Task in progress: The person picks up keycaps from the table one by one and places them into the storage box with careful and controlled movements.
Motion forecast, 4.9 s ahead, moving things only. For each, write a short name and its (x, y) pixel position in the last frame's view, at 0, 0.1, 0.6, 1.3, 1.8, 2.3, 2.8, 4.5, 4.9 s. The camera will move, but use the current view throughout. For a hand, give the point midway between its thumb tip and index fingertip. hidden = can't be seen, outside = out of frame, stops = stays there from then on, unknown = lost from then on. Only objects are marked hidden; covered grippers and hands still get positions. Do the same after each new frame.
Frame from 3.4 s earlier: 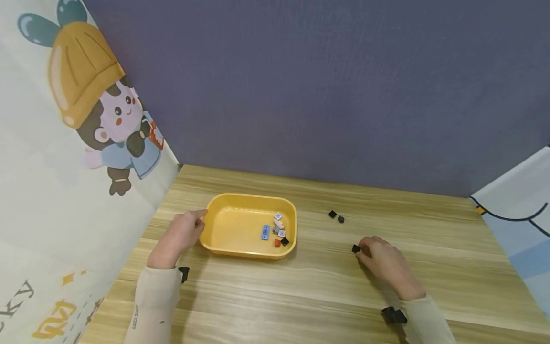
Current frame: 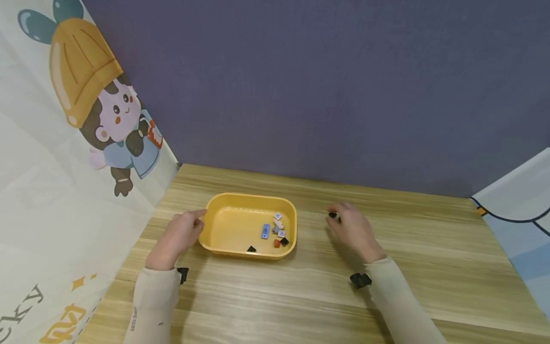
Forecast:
black keycap: (333, 215) (333, 215) (333, 215) (332, 214) (332, 214) (324, 212) (296, 214) (270, 237) (270, 237)
right hand: (330, 215) (333, 215) (337, 215) (338, 217) (339, 218) (329, 216) (301, 219) (335, 222) (347, 223)

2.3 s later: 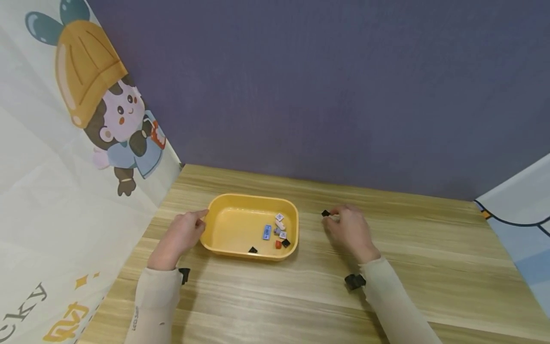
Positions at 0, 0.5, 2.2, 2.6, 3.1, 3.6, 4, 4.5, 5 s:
black keycap: (326, 213) (297, 216) (271, 238) stops
small dark gray keycap: (343, 221) (343, 221) (343, 221) (343, 221) (343, 220) (343, 221) (342, 221) (317, 215) hidden
right hand: (331, 217) (302, 220) (337, 223) (349, 224) (348, 225) (348, 224) (346, 223) (320, 217) unknown

